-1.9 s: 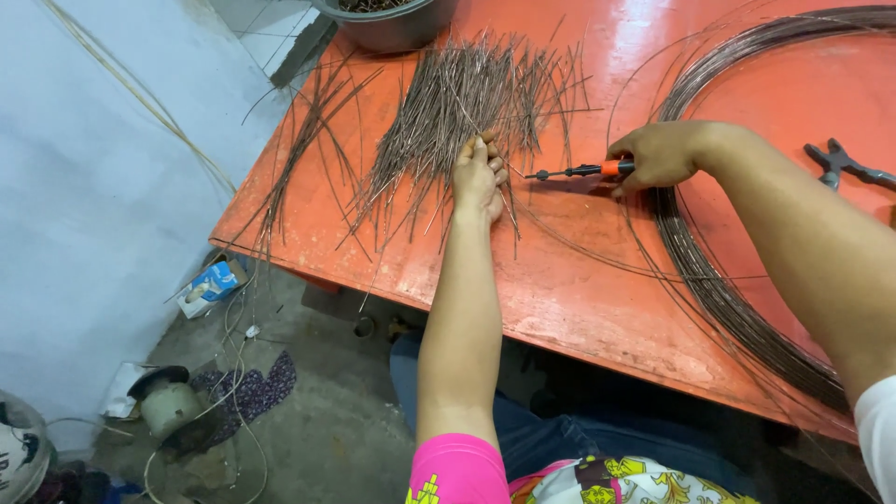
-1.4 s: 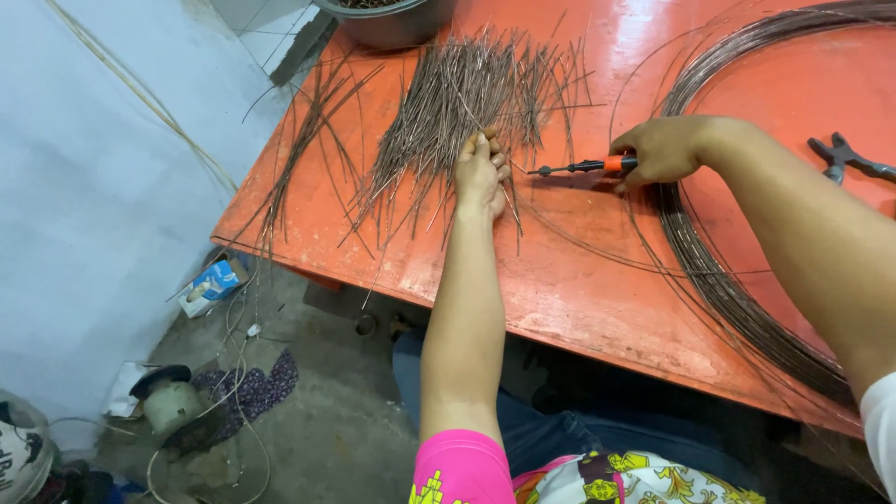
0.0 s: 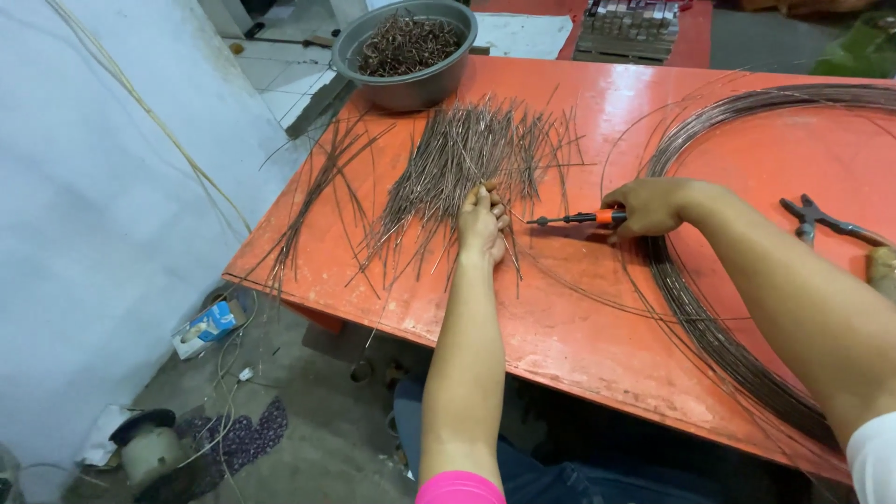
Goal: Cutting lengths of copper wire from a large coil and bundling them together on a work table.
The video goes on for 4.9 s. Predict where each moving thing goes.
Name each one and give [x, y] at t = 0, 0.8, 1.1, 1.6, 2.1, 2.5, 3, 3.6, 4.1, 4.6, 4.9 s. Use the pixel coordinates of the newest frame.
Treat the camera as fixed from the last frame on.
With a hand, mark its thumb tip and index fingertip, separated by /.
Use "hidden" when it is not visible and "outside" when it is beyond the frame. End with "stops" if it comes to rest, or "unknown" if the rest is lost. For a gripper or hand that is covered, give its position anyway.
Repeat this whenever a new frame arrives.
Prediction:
short copper wire piece: [505, 232] [505, 231] [507, 232] [505, 230] [505, 228] [503, 219] [502, 218] [497, 205] stops
left hand: [479, 188]/[493, 181] [480, 188]/[494, 181] [482, 186]/[494, 179] [480, 185]/[492, 180] [480, 184]/[493, 178] [489, 169]/[501, 162] [474, 169]/[478, 161] [471, 160]/[476, 150] [475, 157]/[480, 149] [483, 155]/[487, 146] [483, 156]/[488, 149]
right hand: [613, 242]/[605, 221] [611, 239]/[606, 217] [612, 240]/[606, 218] [612, 236]/[607, 213] [611, 238]/[607, 216] [620, 234]/[618, 222] [625, 238]/[617, 226] [630, 232]/[634, 221] [627, 222]/[635, 210] [623, 218]/[599, 197] [620, 220]/[600, 199]

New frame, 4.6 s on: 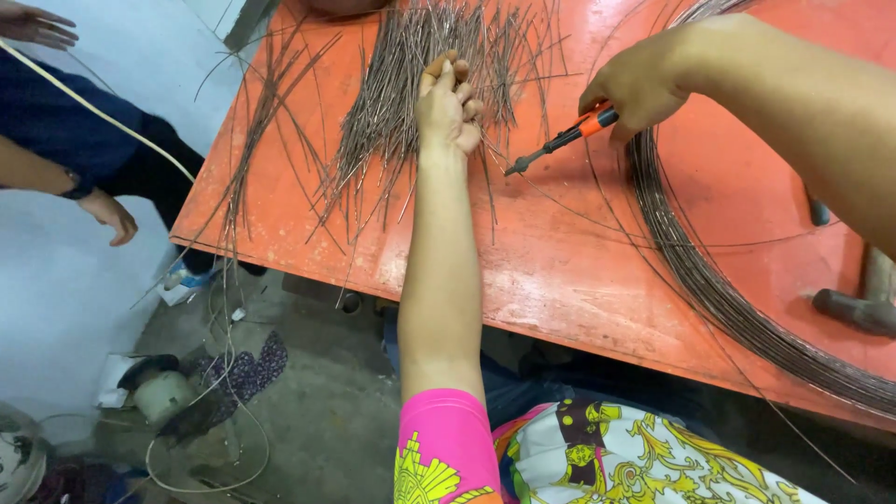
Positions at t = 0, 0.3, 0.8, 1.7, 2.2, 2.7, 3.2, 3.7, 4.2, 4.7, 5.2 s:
orange and black wire cutters: [580, 129] [577, 132] [578, 126] [558, 68] [553, 102] [563, 122] [572, 136] [567, 139] [567, 138] [558, 63] [545, 72]
short copper wire piece: [476, 123] [476, 126] [470, 115] [525, 185] [509, 205] [454, 153] [457, 139] [460, 136] [456, 127] [514, 180] [527, 196]
long copper wire strand: [577, 213] [574, 214] [571, 210] [586, 216] [576, 249] [558, 223] [567, 220] [564, 219] [565, 220] [595, 192] [585, 201]
left hand: [450, 65]/[454, 53] [450, 67]/[455, 57] [429, 73]/[433, 63] [500, 141]/[504, 134] [487, 161]/[490, 153] [425, 104]/[431, 92] [425, 88]/[430, 76] [432, 80]/[438, 67] [416, 87]/[422, 76] [484, 133]/[493, 123] [493, 145]/[498, 135]
right hand: [616, 142]/[588, 114] [612, 143]/[590, 117] [614, 134]/[609, 121] [580, 101]/[586, 88] [564, 144]/[598, 122] [582, 153]/[597, 137] [599, 162]/[604, 144] [594, 164]/[594, 144] [595, 158]/[592, 136] [582, 101]/[585, 79] [570, 105]/[581, 85]

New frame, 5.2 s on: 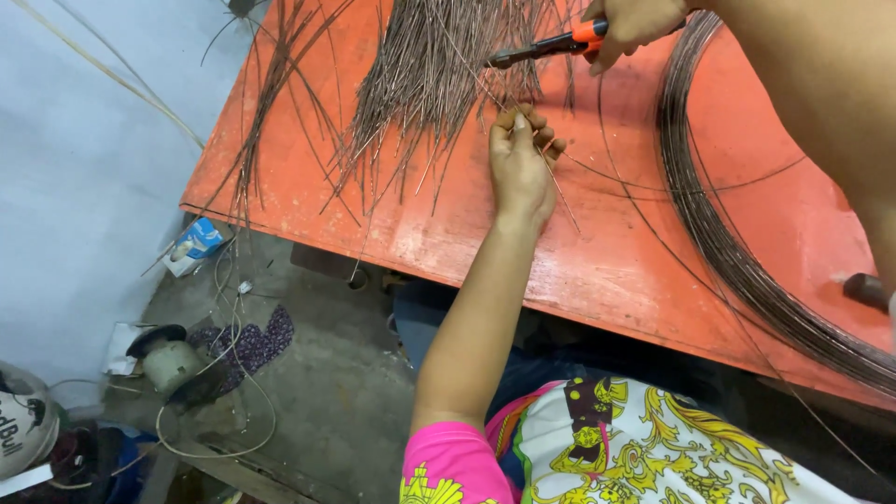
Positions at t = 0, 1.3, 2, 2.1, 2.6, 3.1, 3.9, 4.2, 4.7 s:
orange and black wire cutters: [574, 42] [590, 94] [592, 127] [594, 129] [582, 116] [596, 114] [644, 92] [665, 60] [683, 65]
short copper wire piece: [550, 174] [541, 180] [549, 181] [546, 182] [558, 180] [547, 184] [564, 164] [601, 155] [582, 154]
long copper wire strand: [616, 179] [612, 198] [639, 192] [637, 194] [645, 185] [666, 277] [666, 277] [666, 277] [637, 279]
cut length of copper wire: hidden hidden [465, 64] [470, 60] [479, 57] [487, 53] stops
left hand: [517, 119]/[523, 109] [497, 134]/[505, 126] [528, 121]/[536, 113] [521, 124]/[529, 116] [537, 122]/[549, 118] [533, 132]/[546, 123] [584, 117]/[585, 120] [649, 139]/[645, 130] [594, 107]/[590, 125]
right hand: [599, 79]/[611, 58] [587, 126]/[624, 120] [593, 150]/[611, 118] [592, 151]/[611, 116] [605, 122]/[609, 107] [626, 125]/[630, 121] [644, 112]/[668, 92] [670, 94]/[675, 81] [644, 92]/[682, 82]

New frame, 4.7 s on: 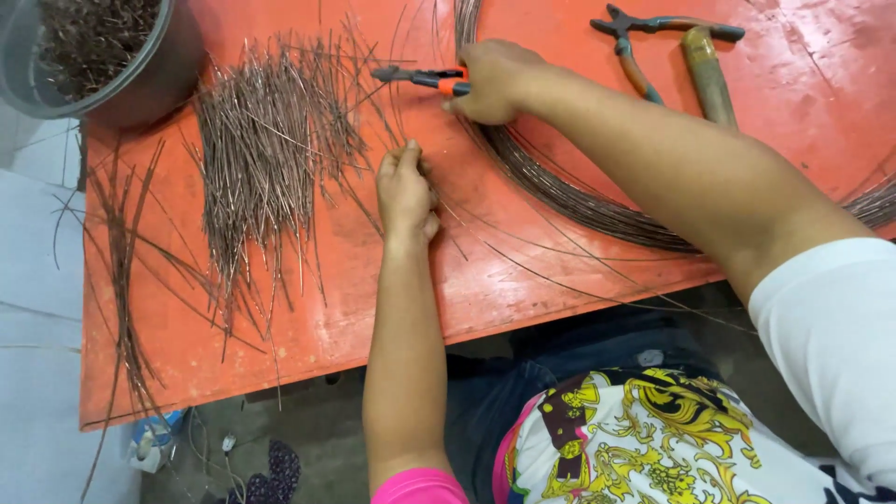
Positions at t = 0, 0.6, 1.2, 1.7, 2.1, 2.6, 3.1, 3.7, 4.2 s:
orange and black wire cutters: [445, 80] [474, 72] [435, 76] [438, 78] [437, 86] [439, 100] [455, 117] [442, 116] [442, 116]
short copper wire piece: [424, 182] [422, 183] [475, 177] [438, 167] [392, 172] [368, 175] [375, 155] [377, 150] [364, 142]
long copper wire strand: [525, 266] [515, 249] [540, 256] [516, 247] [504, 277] [500, 283] [504, 266] [501, 264] [472, 254]
left hand: [410, 140]/[415, 156] [449, 178]/[444, 165] [496, 208]/[493, 218] [452, 177]/[443, 186] [411, 185]/[387, 155] [382, 181]/[364, 175] [398, 166]/[397, 177] [393, 168]/[394, 185] [383, 167]/[378, 184]
right hand: [442, 107]/[470, 82] [458, 103]/[480, 64] [431, 103]/[455, 72] [466, 97]/[467, 73] [463, 110]/[461, 78] [458, 117]/[459, 81] [460, 144]/[461, 94] [348, 71]/[377, 56] [316, 129]/[307, 101]

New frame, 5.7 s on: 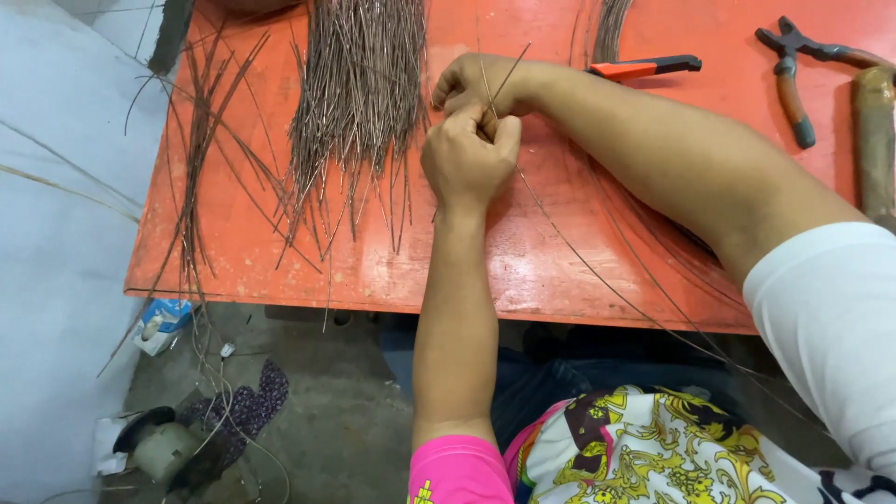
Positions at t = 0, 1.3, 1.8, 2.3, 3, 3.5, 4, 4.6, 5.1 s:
short copper wire piece: [494, 97] [467, 132] [444, 119] [481, 120] [444, 111] [448, 155] [455, 144] [445, 116] [439, 107]
long copper wire strand: [574, 252] [565, 257] [571, 255] [557, 265] [564, 266] [552, 264] [549, 264] [547, 259] [532, 246]
left hand: [500, 124]/[487, 145] [490, 142]/[480, 171] [455, 117]/[450, 127] [491, 141]/[497, 151] [465, 100]/[468, 101] [454, 99]/[454, 98] [449, 93]/[456, 89] [424, 49]/[442, 41] [408, 46]/[429, 37]
right hand: [453, 111]/[438, 109] [461, 64]/[456, 73] [502, 199]/[508, 185] [518, 156]/[510, 153] [534, 251]/[535, 237] [511, 215]/[508, 224] [510, 228]/[513, 232] [507, 229]/[518, 233] [494, 221]/[524, 217]

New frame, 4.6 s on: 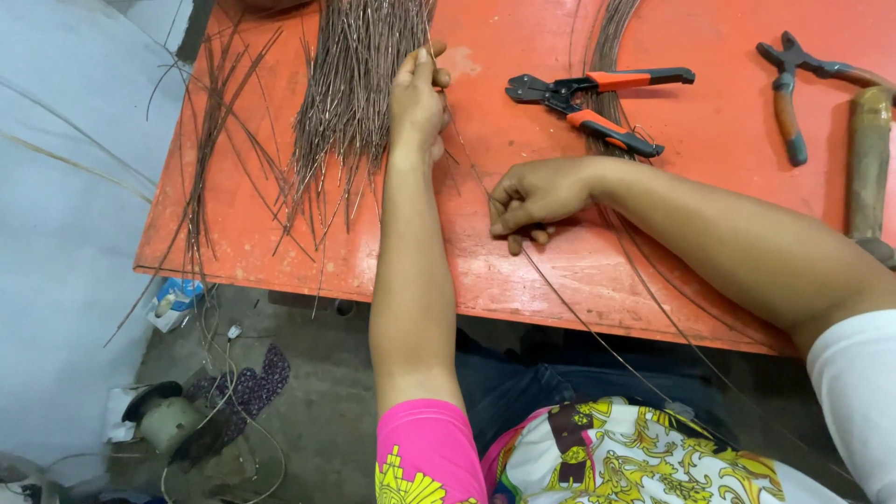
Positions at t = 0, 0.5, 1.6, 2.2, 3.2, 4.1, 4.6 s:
orange and black wire cutters: [585, 98] [585, 98] [575, 88] [574, 68] [531, 128] [518, 128] [518, 119]
short copper wire piece: [442, 119] [437, 109] [433, 127] [431, 120] [430, 114] [431, 104] [419, 80]
long copper wire strand: [532, 263] [517, 250] [496, 252] [502, 251] [501, 248] [500, 246] [495, 240]
left hand: [422, 54]/[442, 46] [408, 50]/[430, 42] [406, 54]/[425, 61] [408, 43]/[427, 48] [411, 34]/[429, 40] [410, 19]/[430, 23] outside
right hand: [493, 232]/[504, 236] [480, 223]/[509, 222] [546, 155]/[565, 111] [594, 89]/[616, 60] [556, 140]/[550, 126] [542, 152]/[556, 134] [534, 142]/[549, 131]

